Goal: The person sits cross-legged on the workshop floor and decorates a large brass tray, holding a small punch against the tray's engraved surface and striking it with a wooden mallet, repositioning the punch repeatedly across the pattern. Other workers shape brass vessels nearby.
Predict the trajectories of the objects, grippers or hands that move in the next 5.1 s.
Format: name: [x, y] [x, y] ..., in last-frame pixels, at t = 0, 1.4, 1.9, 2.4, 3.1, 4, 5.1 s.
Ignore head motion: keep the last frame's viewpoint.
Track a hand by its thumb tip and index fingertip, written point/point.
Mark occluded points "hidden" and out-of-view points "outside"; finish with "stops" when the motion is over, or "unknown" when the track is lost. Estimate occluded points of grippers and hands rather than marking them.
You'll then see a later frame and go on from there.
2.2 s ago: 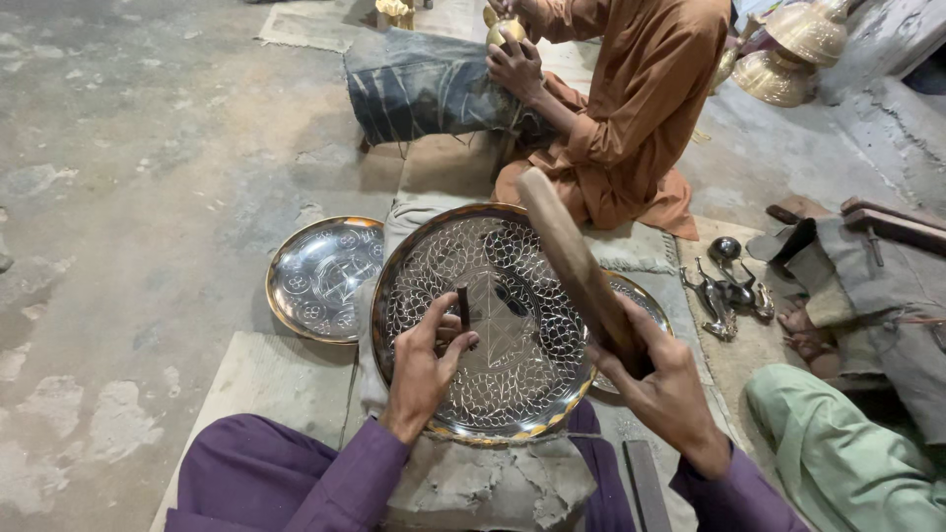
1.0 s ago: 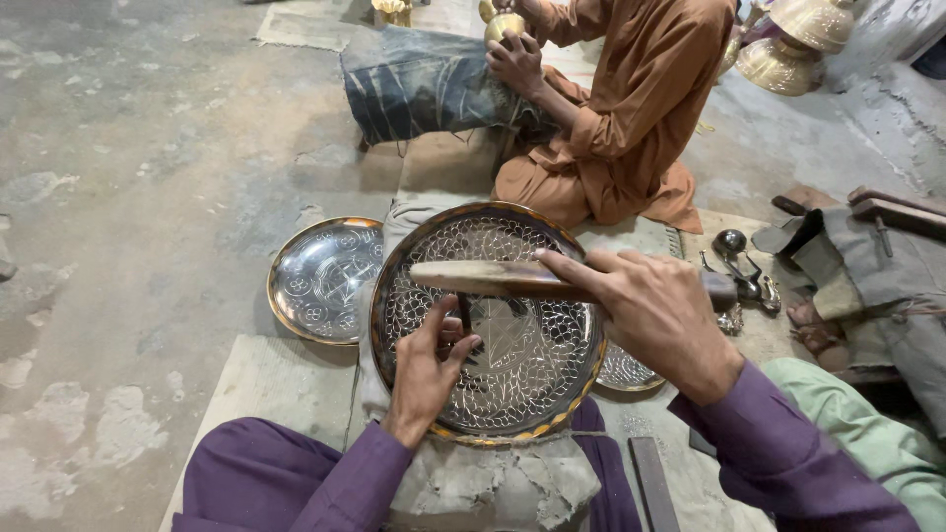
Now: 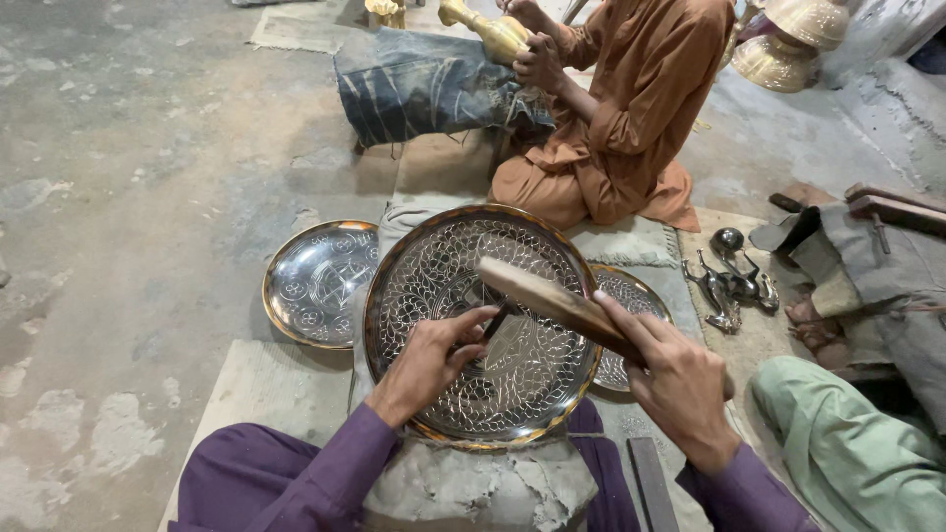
wooden mallet stick: [599, 324] [614, 401] [594, 406] [598, 386] [592, 278] [562, 280] [571, 284]
small dark metal punch: [492, 325] [517, 345] [512, 361] [517, 351] [476, 320] [463, 320] [471, 319]
left hand: [481, 349]/[499, 307] [487, 359]/[527, 329] [494, 362]/[533, 346] [478, 363]/[520, 335] [473, 345]/[473, 303] stops
right hand: [632, 359]/[603, 293] [619, 439]/[638, 402] [607, 436]/[617, 405] [625, 420]/[623, 386] [619, 334]/[603, 252] [588, 313]/[552, 247] [603, 317]/[573, 255]

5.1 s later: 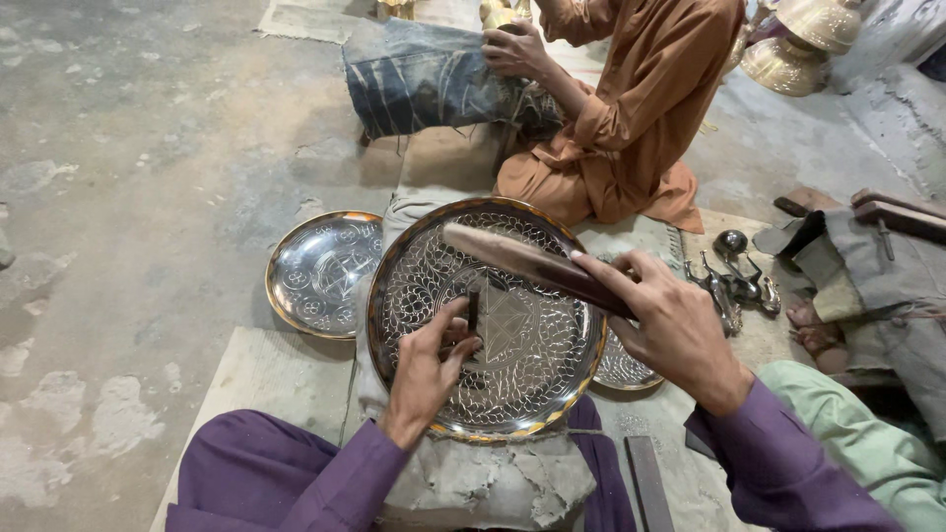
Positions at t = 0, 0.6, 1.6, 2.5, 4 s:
wooden mallet stick: [573, 281] [586, 286] [560, 285] [564, 270] [601, 324]
small dark metal punch: [473, 313] [473, 320] [446, 329] [458, 328] [512, 327]
left hand: [470, 340]/[472, 299] [472, 340]/[480, 308] [463, 346]/[448, 322] [473, 341]/[462, 321] [492, 355]/[515, 312]
right hand: [605, 314]/[577, 251] [609, 300]/[564, 253] [586, 279]/[512, 248] [597, 295]/[553, 237] [636, 367]/[626, 304]

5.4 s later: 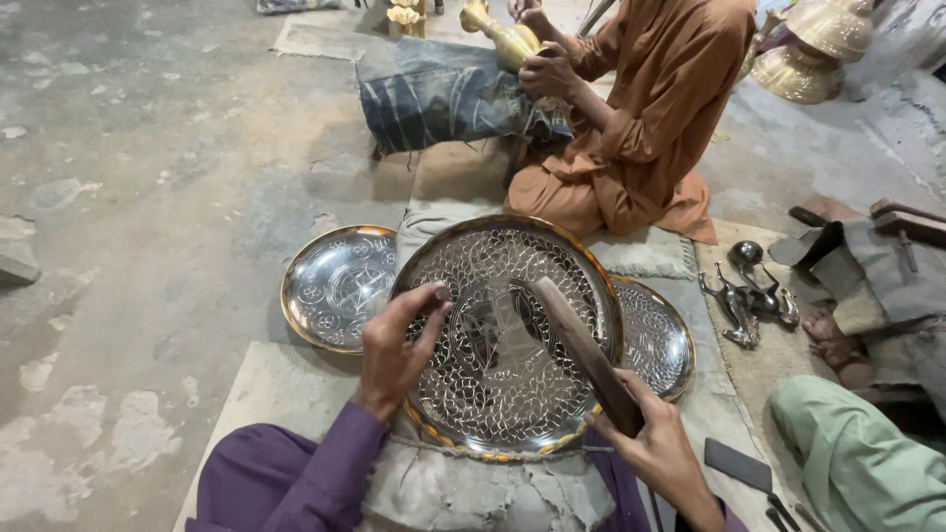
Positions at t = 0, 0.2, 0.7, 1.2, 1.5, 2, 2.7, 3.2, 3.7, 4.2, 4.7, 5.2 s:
wooden mallet stick: [591, 362] [656, 359] [629, 317] [613, 310] [582, 296] [559, 293] [577, 305] [586, 292] [582, 299] [575, 267] [594, 310] [608, 319]
small dark metal punch: [439, 300] [478, 328] [503, 329] [489, 325] [463, 332] [454, 338] [459, 345] [462, 341] [458, 339] [469, 323] [477, 327] [492, 326]
left hand: [448, 307]/[439, 281] [481, 358]/[478, 312] [490, 357]/[508, 309] [482, 349]/[490, 312] [475, 351]/[460, 316] [470, 353]/[455, 330] [474, 357]/[458, 325] [471, 357]/[457, 321] [474, 356]/[463, 335] [478, 345]/[465, 301] [478, 353]/[479, 314] [484, 356]/[493, 315]
right hand: [592, 419]/[607, 379] [609, 415]/[628, 367] [620, 377]/[635, 318] [649, 335]/[598, 272] [612, 318]/[557, 259] [575, 291]/[520, 259] [581, 309]/[524, 273] [598, 300]/[552, 257] [582, 301]/[527, 270] [607, 318]/[594, 238] [613, 349]/[589, 275] [635, 340]/[600, 277]

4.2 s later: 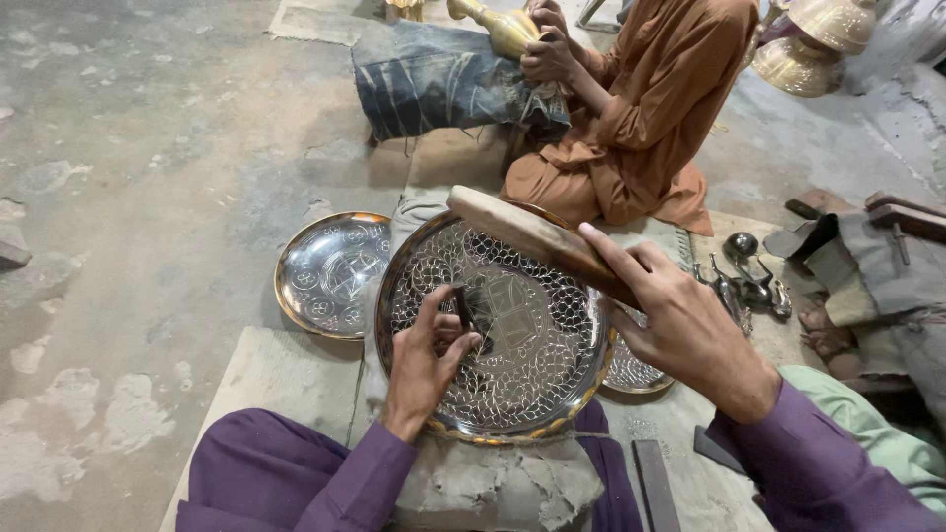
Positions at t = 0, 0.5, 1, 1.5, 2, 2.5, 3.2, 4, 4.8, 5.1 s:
wooden mallet stick: [569, 254] [587, 298] [601, 307] [616, 321] [621, 324] [606, 326] [611, 334] [674, 200] [315, 468] [680, 453]
small dark metal punch: [463, 310] [471, 314] [486, 314] [483, 320] [484, 324] [486, 323] [478, 334] hidden [453, 143] [457, 291]
left hand: [472, 333]/[459, 289] [471, 340]/[473, 301] [477, 344]/[487, 303] [479, 343]/[483, 299] [483, 347]/[486, 305] [485, 351]/[491, 308] [479, 354]/[481, 323] [589, 514]/[604, 525] [474, 125]/[472, 143] [472, 294]/[473, 295]
right hand: [600, 306]/[588, 226] [605, 337]/[583, 262] [628, 328]/[594, 265] [637, 343]/[596, 285] [645, 349]/[601, 286] [643, 360]/[609, 287] [642, 368]/[617, 302] [643, 235]/[660, 215] outside [560, 478]/[593, 462]

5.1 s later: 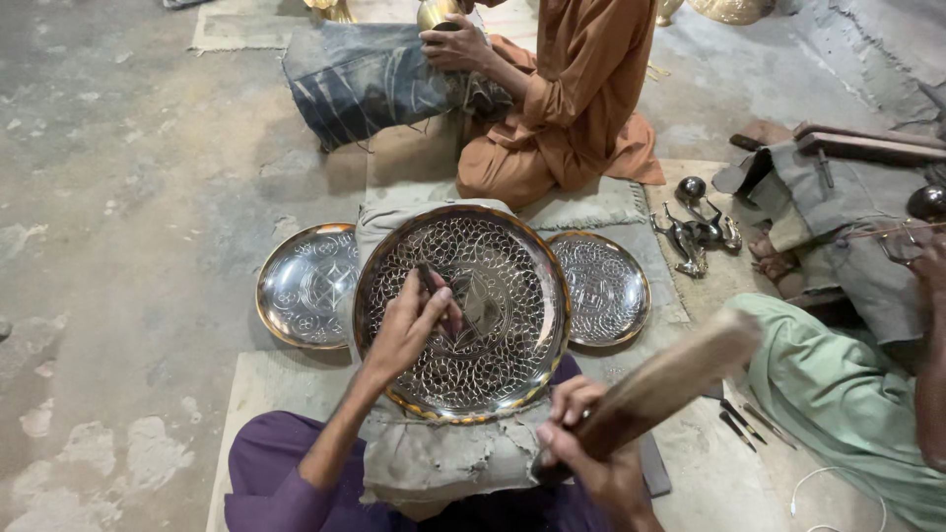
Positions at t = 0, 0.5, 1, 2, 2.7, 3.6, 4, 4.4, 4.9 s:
wooden mallet stick: [646, 396] [582, 346] [622, 316] [569, 309] [587, 270] [501, 280] [453, 271] [497, 280] [447, 254]
small dark metal punch: [430, 285] [468, 288] [499, 305] [510, 312] [499, 309] [456, 316] stops
left hand: [445, 286]/[447, 285] [474, 316]/[462, 268] [491, 329]/[504, 289] [497, 332]/[516, 297] [489, 328]/[498, 289] [472, 329]/[452, 304] [468, 331]/[443, 310] [470, 328]/[441, 302] [471, 329]/[448, 306]
right hand: [548, 436]/[573, 417] [567, 403]/[567, 376] [598, 385]/[612, 355] [617, 354]/[609, 320] [599, 341]/[603, 304] [554, 281]/[512, 247] [541, 296]/[490, 242] [549, 283]/[514, 252] [536, 276]/[500, 231]

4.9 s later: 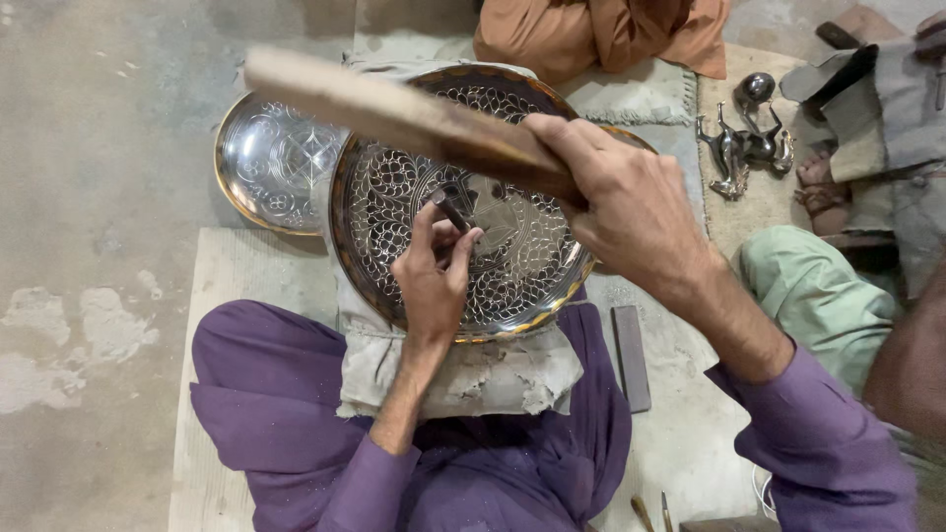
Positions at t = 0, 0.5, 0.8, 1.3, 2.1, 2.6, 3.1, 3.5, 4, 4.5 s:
wooden mallet stick: [458, 137] [536, 122] [567, 187] [606, 215] [583, 211] [566, 196] [565, 192] [591, 220] [583, 255] [591, 262]
small dark metal punch: [452, 214] [483, 203] [512, 213] [520, 213] [518, 211] [481, 205] [497, 211] [519, 229] [522, 246] [530, 248]
left hand: [472, 231]/[448, 202] [482, 229]/[482, 190] [499, 236]/[516, 198] [502, 240]/[524, 194] [499, 235]/[519, 193] [479, 230]/[480, 192] [487, 240]/[496, 196] [494, 250]/[520, 211] [493, 255]/[531, 229] [495, 256]/[536, 232]
right hand: [569, 181]/[534, 113] [603, 202]/[597, 134] [628, 258]/[618, 200] [607, 276]/[635, 240] [632, 282]/[633, 232] [621, 253]/[602, 185] [633, 243]/[608, 177] [616, 294]/[632, 239] [608, 301]/[620, 274] [606, 297]/[620, 274]

